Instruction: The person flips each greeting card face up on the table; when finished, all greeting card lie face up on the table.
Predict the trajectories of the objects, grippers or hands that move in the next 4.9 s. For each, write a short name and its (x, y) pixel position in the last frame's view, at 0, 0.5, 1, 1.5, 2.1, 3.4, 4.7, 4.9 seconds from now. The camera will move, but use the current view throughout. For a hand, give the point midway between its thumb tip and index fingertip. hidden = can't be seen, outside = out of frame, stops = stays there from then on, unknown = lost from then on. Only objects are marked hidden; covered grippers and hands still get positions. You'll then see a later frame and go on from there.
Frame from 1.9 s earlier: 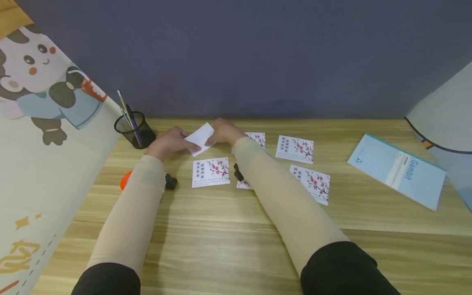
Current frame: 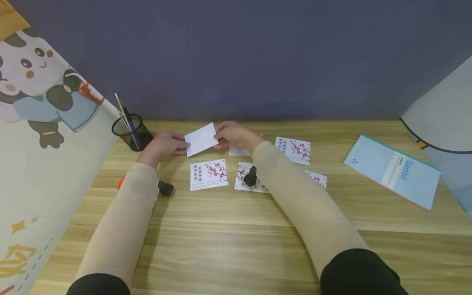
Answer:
white greeting card with blossom print: (201, 139) (205, 137) (207, 134) (208, 129) (207, 122) (215, 126) (214, 131) (213, 130)
left hand: (187, 142) (189, 137) (190, 132) (191, 129) (190, 126) (197, 134) (191, 127) (190, 124)
right hand: (214, 136) (220, 135) (225, 132) (227, 128) (229, 126) (231, 118) (230, 123) (229, 121)

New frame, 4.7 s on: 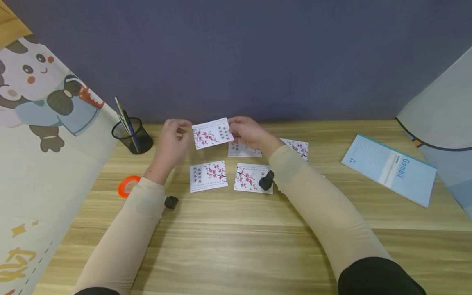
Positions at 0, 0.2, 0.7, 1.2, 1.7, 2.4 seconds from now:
white greeting card with blossom print: (212, 134) (212, 132) (208, 136) (204, 144) (203, 147) (204, 148)
left hand: (189, 129) (189, 126) (192, 134) (188, 141) (188, 146) (189, 145)
right hand: (228, 125) (227, 124) (224, 128) (218, 135) (215, 137) (215, 138)

